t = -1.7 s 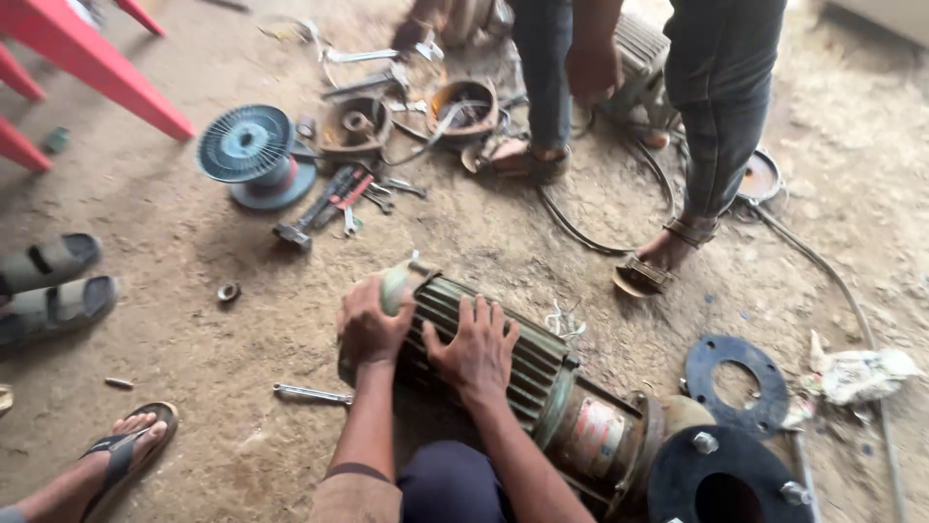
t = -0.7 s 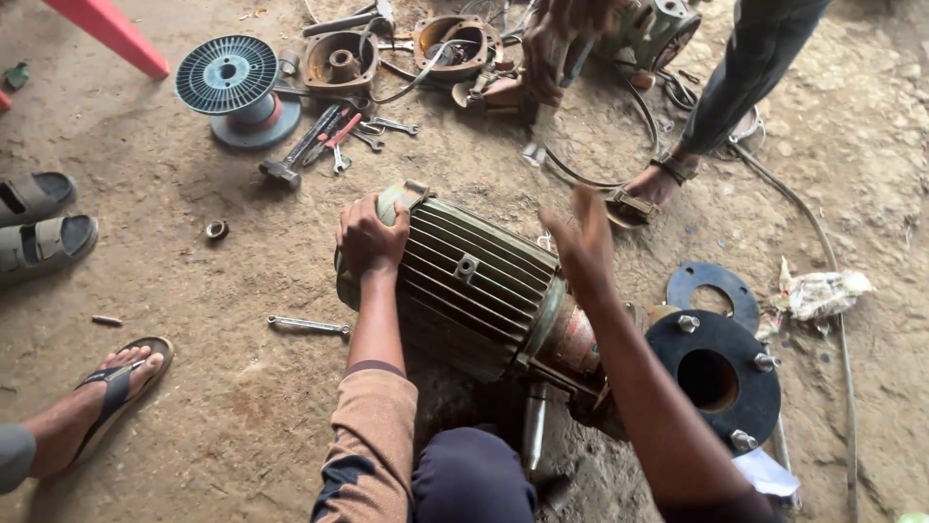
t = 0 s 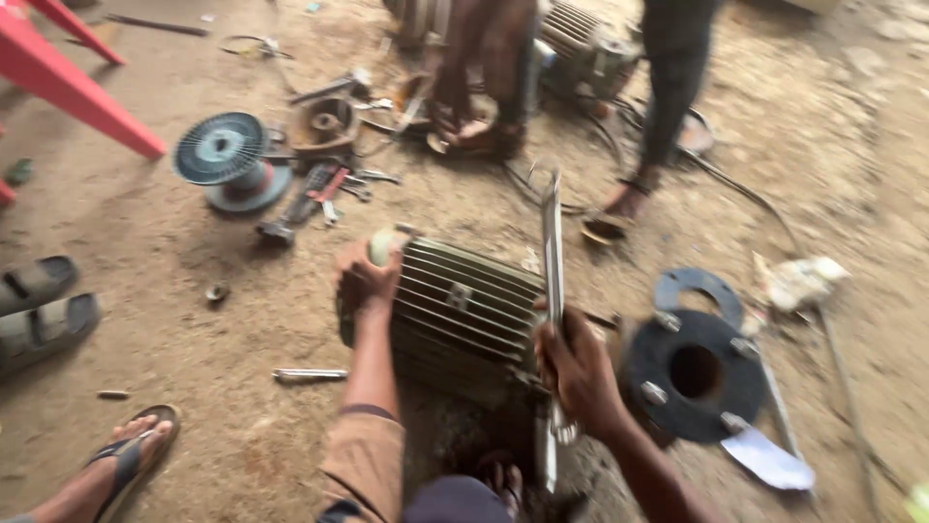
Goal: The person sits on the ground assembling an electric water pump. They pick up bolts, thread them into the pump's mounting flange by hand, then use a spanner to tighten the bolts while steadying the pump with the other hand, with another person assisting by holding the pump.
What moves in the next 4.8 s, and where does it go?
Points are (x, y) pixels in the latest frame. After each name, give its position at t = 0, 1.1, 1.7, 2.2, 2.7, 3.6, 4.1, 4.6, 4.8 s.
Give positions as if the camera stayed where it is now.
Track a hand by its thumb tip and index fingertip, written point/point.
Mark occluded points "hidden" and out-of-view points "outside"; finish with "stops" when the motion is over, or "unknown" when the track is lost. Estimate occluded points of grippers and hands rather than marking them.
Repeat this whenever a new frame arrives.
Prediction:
long silver ring spanner: (553, 298) outside outside outside outside outside outside outside (768, 503)
green electric water pump with black flange: (530, 327) (517, 342) stops
left hand: (395, 246)/(370, 240) (665, 501)/(657, 483) (638, 507)/(644, 491) (670, 471)/(651, 456) (667, 439)/(661, 431) (656, 446)/(651, 439) (659, 450)/(651, 434) stops
right hand: (547, 326)/(538, 312) (757, 494)/outside (674, 478)/(682, 454) (660, 479)/(670, 461) (666, 485)/(671, 477) (664, 486)/(671, 497) (677, 482)/(677, 501) outside/(698, 500) (716, 462)/(720, 465)

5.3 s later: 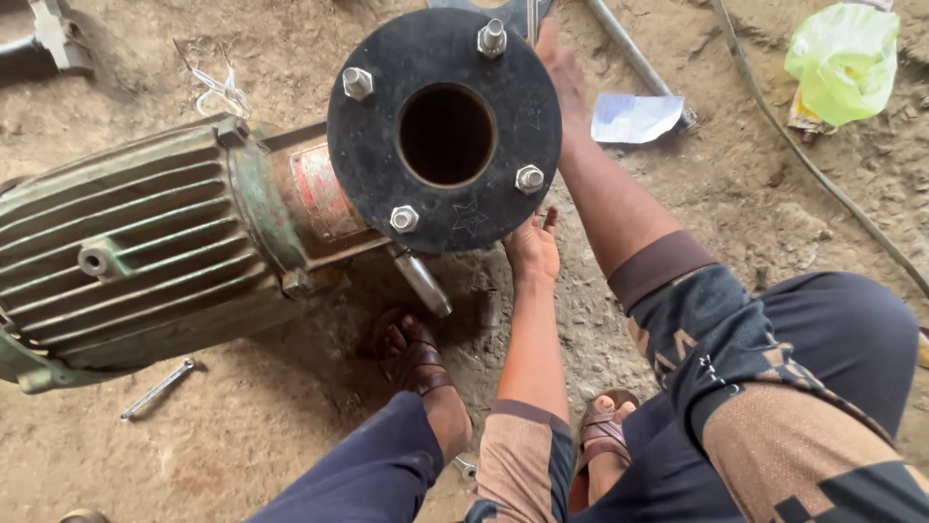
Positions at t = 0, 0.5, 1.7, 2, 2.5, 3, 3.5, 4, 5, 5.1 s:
long silver ring spanner: (534, 36) (513, 22) (611, 72) (650, 142) (583, 265) (561, 250) (559, 254) (568, 261) (585, 14) outside
left hand: (526, 193)/(512, 182) (528, 199)/(515, 190) (584, 219)/(583, 205) (563, 237)/(565, 218) (533, 77)/(500, 7) (542, 74)/(502, 27) (546, 75)/(505, 31) (548, 75)/(505, 31) (553, 81)/(510, 31) (554, 84)/(510, 35)
right hand: (504, 56)/(536, 36) (503, 68)/(491, 58) (647, 0)/(593, 9) (634, 82)/(606, 99) (546, 197)/(557, 246) (528, 204)/(540, 237) (524, 210)/(541, 244) (528, 215)/(543, 245) outside outside

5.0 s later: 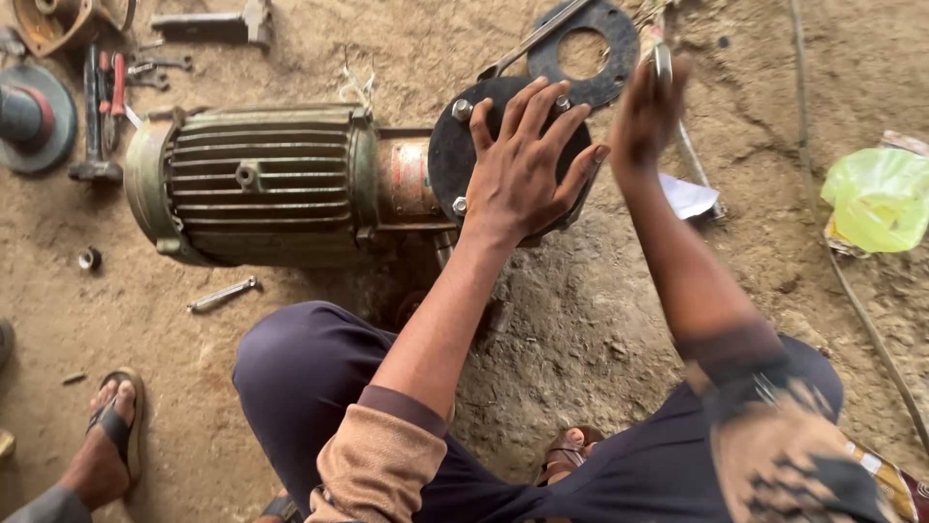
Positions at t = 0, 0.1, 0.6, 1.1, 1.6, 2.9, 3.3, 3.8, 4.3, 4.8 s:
long silver ring spanner: (646, 109) (616, 84) (650, 138) (728, 190) (583, 284) (584, 299) (581, 303) (601, 283) (648, 121) (620, 79)
left hand: (599, 150)/(580, 108) (599, 152)/(579, 110) (603, 155)/(581, 111) (600, 149)/(580, 106) (598, 148)/(577, 108) (603, 150)/(577, 107) (602, 148)/(577, 105) (607, 155)/(581, 108) (594, 149)/(581, 112) (610, 183)/(598, 112)
right hand: (648, 61)/(649, 64) (619, 15)/(631, 27) (733, 6)/(674, 48) (748, 140)/(712, 163) (573, 261)/(573, 281) (559, 262)/(570, 279) (559, 282)/(566, 309) (616, 349)/(631, 322) (705, 32)/(684, 53) outside/(609, 52)

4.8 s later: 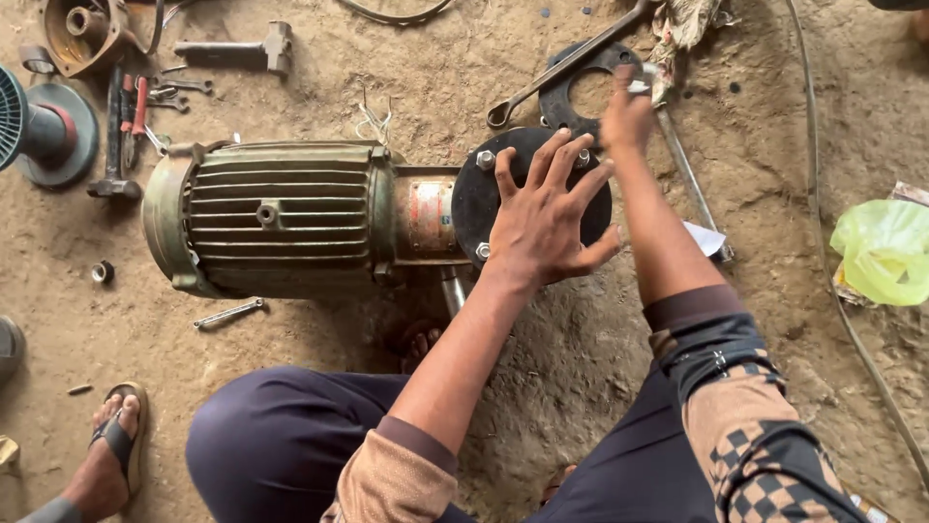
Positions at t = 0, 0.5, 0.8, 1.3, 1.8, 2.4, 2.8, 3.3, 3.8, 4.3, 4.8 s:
long silver ring spanner: (629, 123) (769, 176) (777, 266) (595, 317) (591, 322) (589, 323) (588, 327) (590, 317) (606, 329) (615, 140) (644, 160)
green electric water pump with black flange: (377, 218) (377, 226) (376, 230) (374, 238) (369, 235) (370, 232) (369, 231) (369, 232) (370, 231) (382, 207) (383, 204)
left hand: (615, 236)/(605, 166) (599, 233)/(604, 164) (593, 221)/(599, 167) (590, 219)/(598, 164) (589, 220)/(596, 164) (589, 217)/(595, 164) (593, 219)/(599, 165) (591, 217)/(598, 166) (590, 231)/(544, 218) (593, 252)/(542, 229) (591, 252)/(539, 227)
right hand: (638, 43)/(619, 97) outside/(863, 97) (782, 215)/(757, 195) (581, 286)/(584, 302) (574, 282)/(578, 301) (567, 285)/(574, 296) (565, 285)/(569, 312) (566, 399)/(590, 383) (624, 360)/(635, 362) (641, 25)/(661, 36) (628, 33)/(630, 64)

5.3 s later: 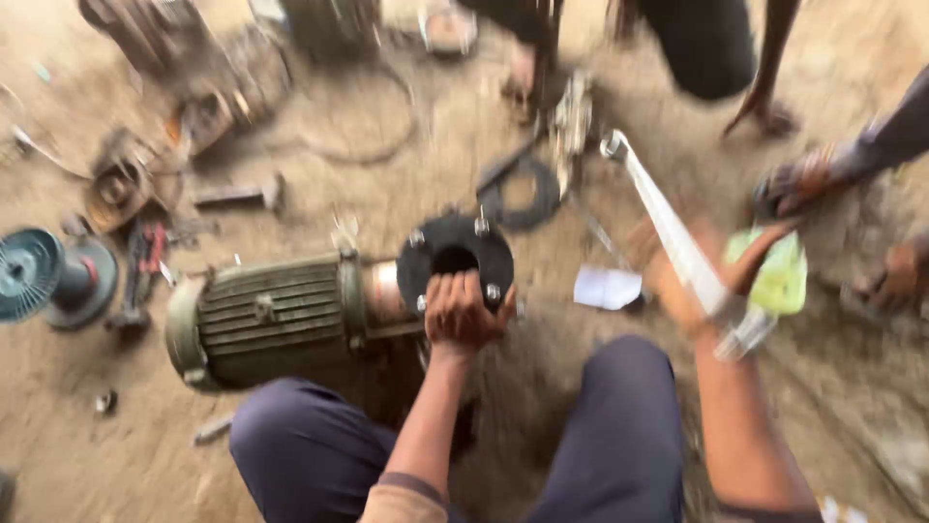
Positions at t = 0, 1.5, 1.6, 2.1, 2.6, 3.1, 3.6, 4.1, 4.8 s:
long silver ring spanner: (675, 240) (547, 362) (547, 361) (543, 361) (550, 363) (555, 362) (569, 364) (556, 365) (550, 388)
right hand: (763, 244)/(698, 192) (530, 369)/(543, 369) (537, 371)/(546, 367) (532, 361)/(546, 373) (535, 360)/(545, 377) (532, 415)/(554, 411) (563, 447)/(585, 429) (569, 409)/(580, 416) (539, 429)/(547, 421)

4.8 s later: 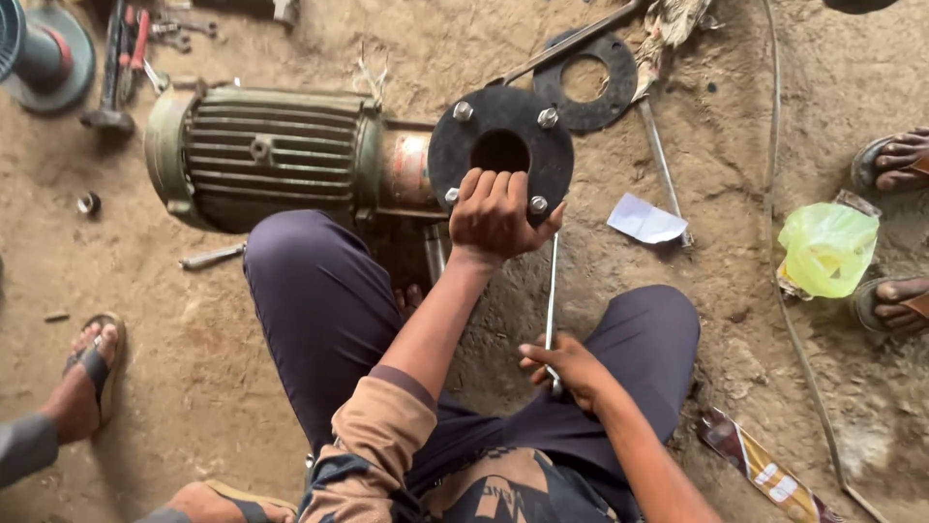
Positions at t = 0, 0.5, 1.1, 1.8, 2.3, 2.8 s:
long silver ring spanner: (552, 302) (581, 293) (583, 286) (590, 139) stops
left hand: (561, 200)/(515, 194) (560, 203)/(517, 193) (563, 212)/(515, 199) (561, 186)/(529, 173) (554, 171)/(524, 163) (554, 162)/(522, 156)
right hand: (535, 342)/(543, 334) (603, 307)/(593, 319) (622, 268)/(613, 272) (696, 202)/(702, 201) outside outside/(595, 512)

